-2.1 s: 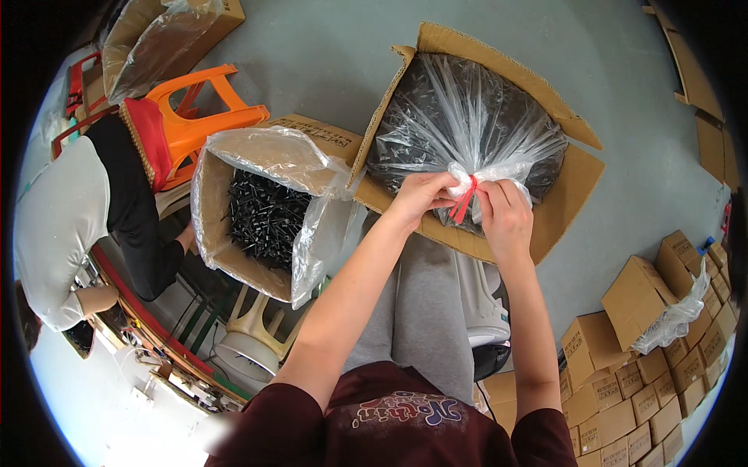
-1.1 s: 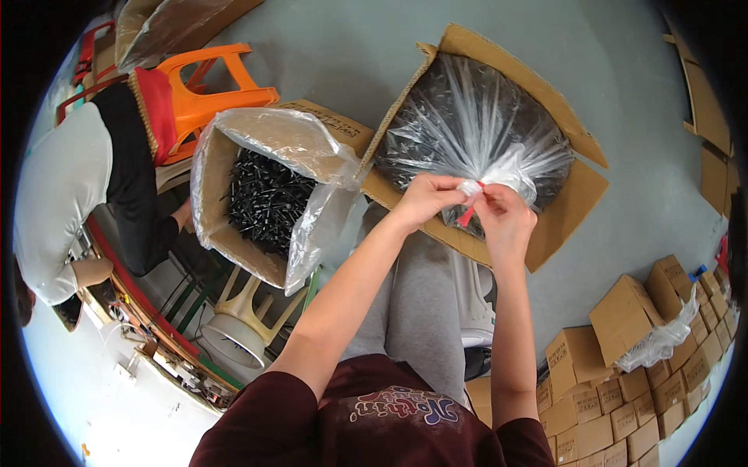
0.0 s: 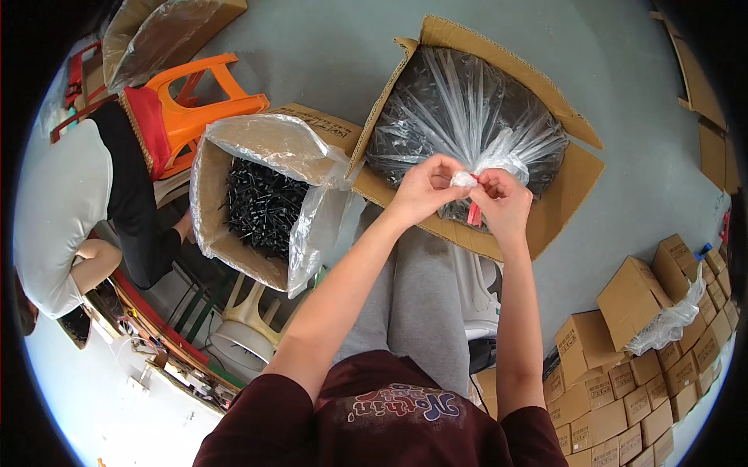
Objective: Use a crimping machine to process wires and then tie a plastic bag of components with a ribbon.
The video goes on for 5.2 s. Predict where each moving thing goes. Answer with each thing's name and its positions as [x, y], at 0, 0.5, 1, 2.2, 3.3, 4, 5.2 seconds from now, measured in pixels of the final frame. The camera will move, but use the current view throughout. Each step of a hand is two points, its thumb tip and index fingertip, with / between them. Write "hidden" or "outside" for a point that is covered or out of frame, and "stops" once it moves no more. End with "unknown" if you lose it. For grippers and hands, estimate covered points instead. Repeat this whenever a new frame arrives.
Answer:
red ribbon: [475, 196] [472, 196] [475, 187] [475, 188] [467, 194] [475, 193] [481, 154]
left hand: [464, 193]/[470, 177] [465, 188]/[469, 176] [460, 188]/[462, 178] [462, 188]/[465, 177] [459, 191]/[464, 180] [464, 189]/[466, 177] [477, 167]/[470, 155]
right hand: [476, 188]/[481, 182] [479, 191]/[481, 186] [480, 198]/[482, 187] [478, 197]/[479, 214] [479, 191]/[481, 185] [481, 184]/[479, 183] [491, 147]/[488, 154]

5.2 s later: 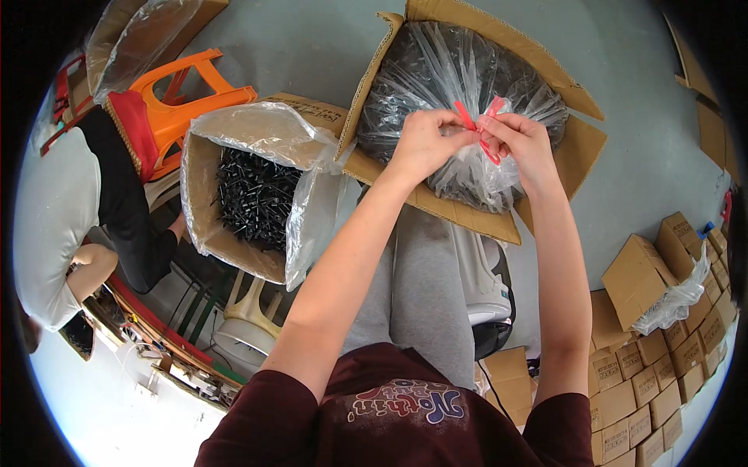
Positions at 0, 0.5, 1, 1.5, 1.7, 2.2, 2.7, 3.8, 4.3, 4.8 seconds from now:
red ribbon: [478, 126] [469, 125] [474, 128] [478, 143] [471, 136] [460, 134] [457, 142] [460, 169] stops
left hand: [475, 140]/[466, 128] [465, 131]/[461, 129] [464, 135]/[464, 129] [475, 144]/[473, 129] [465, 132]/[464, 129] [456, 124]/[462, 127] [457, 143]/[464, 145] [462, 169]/[457, 172] [456, 178]/[454, 172] [453, 175]/[452, 172]
right hand: [488, 118]/[485, 126] [487, 123]/[484, 118] [484, 141]/[487, 133] [489, 139]/[482, 140] [486, 141]/[482, 140] [485, 143]/[485, 138] [481, 152]/[483, 144] [466, 188]/[463, 178] [473, 173]/[469, 163] [470, 167]/[465, 161]

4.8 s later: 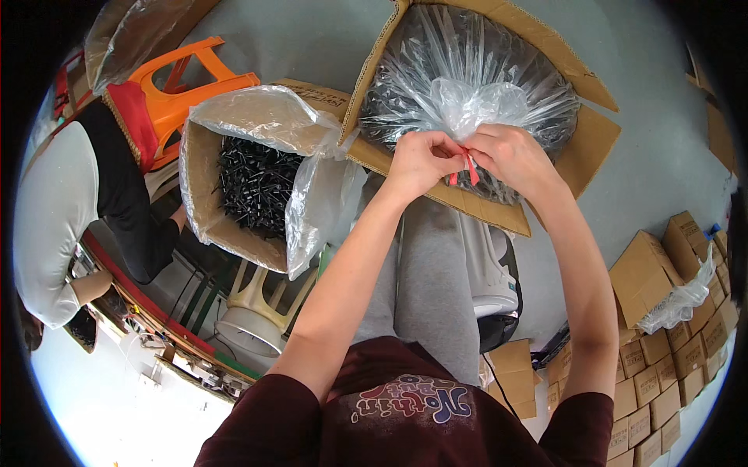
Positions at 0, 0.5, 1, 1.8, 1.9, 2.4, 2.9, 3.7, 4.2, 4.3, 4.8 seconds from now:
red ribbon: [469, 160] [468, 153] [470, 147] [479, 146] [477, 146] [472, 149] [473, 152] [488, 148] [491, 144] stops
left hand: [461, 162]/[460, 159] [457, 150]/[455, 148] [457, 154]/[460, 141] [457, 146]/[465, 135] [456, 144]/[463, 132] [454, 150]/[465, 138] [458, 146]/[465, 136] [473, 160]/[463, 157] [482, 143]/[483, 130] [487, 143]/[490, 132] [481, 143]/[477, 135]
right hand: [479, 153]/[474, 148] [475, 157]/[478, 146] [482, 153]/[481, 141] [488, 156]/[484, 145] [484, 154]/[482, 143] [481, 151]/[481, 145] [480, 165]/[486, 163] [490, 160]/[500, 154] [498, 154]/[498, 145] [498, 152]/[499, 142] [499, 135]/[495, 132]

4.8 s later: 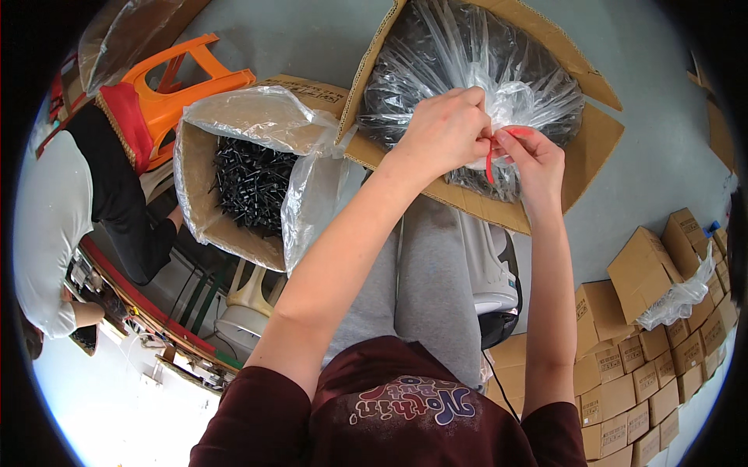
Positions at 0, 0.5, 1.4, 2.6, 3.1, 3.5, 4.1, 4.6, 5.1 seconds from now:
red ribbon: [493, 142] [498, 138] [479, 118] [493, 128] [502, 128] [496, 132] [495, 113] [488, 109] [487, 110]
left hand: [484, 143]/[480, 134] [486, 138]/[482, 127] [472, 109]/[478, 115] [484, 136]/[481, 122] [489, 133]/[488, 122] [483, 135]/[482, 126] [486, 120]/[481, 112] [481, 115]/[477, 109] [481, 113]/[477, 107]
right hand: [502, 135]/[499, 131] [503, 125]/[501, 122] [490, 127]/[493, 121] [496, 133]/[496, 130] [502, 136]/[500, 131] [501, 138]/[497, 132] [498, 122]/[497, 117] stops

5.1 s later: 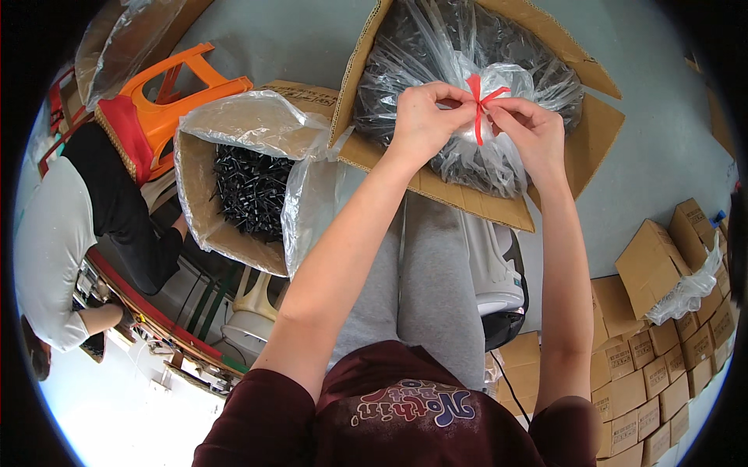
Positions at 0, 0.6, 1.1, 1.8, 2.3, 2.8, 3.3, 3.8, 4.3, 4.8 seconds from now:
red ribbon: [479, 104] [472, 110] [453, 114] [461, 123] [464, 114] [478, 133] [475, 136] [486, 119] stops
left hand: [473, 107]/[469, 102] [465, 114]/[464, 110] [446, 96]/[447, 104] [450, 103]/[456, 108] [457, 92]/[458, 96] [469, 119]/[470, 111] [467, 122]/[457, 117] [473, 128]/[471, 118] [475, 131]/[472, 120] [477, 123]/[472, 112]
right hand: [492, 111]/[488, 106] [482, 119]/[482, 110] [468, 124]/[473, 112] [477, 127]/[477, 117] [479, 121]/[478, 115] [484, 120]/[480, 117] [482, 122]/[479, 118] [495, 123]/[489, 121] [489, 130]/[487, 125] [487, 129]/[490, 117]

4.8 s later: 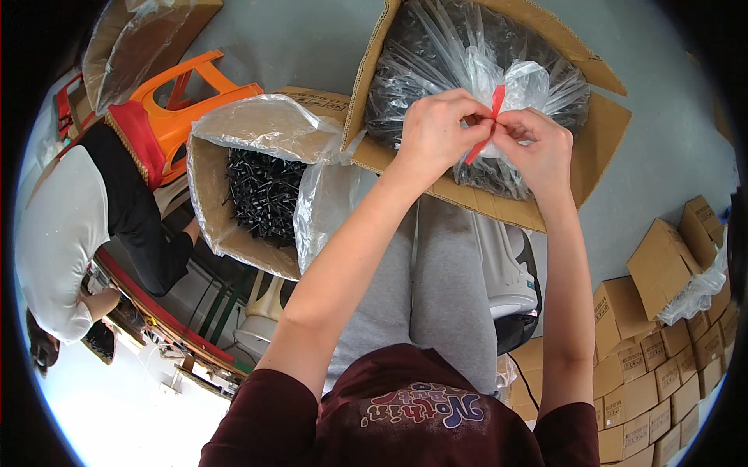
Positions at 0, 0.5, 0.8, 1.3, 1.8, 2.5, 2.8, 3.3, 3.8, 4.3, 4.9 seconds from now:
red ribbon: [493, 120] [489, 117] [490, 116] [493, 121] [497, 122] [504, 121] [503, 130] stops
left hand: [487, 123]/[482, 113] [484, 123]/[477, 114] [483, 122]/[481, 113] [483, 129]/[478, 120] [486, 126]/[483, 118] [493, 127]/[492, 117] [491, 128]/[491, 120] [491, 129]/[491, 119] [486, 140]/[485, 133] [491, 133]/[491, 124] [494, 139]/[490, 128]
right hand: [498, 129]/[500, 118] [493, 127]/[494, 117] [497, 126]/[495, 119] [497, 129]/[494, 124] [501, 130]/[498, 123] [506, 131]/[503, 125] [506, 139]/[502, 134] [508, 133]/[504, 128] [502, 143]/[499, 137] [507, 137]/[506, 129] [505, 139]/[503, 130]

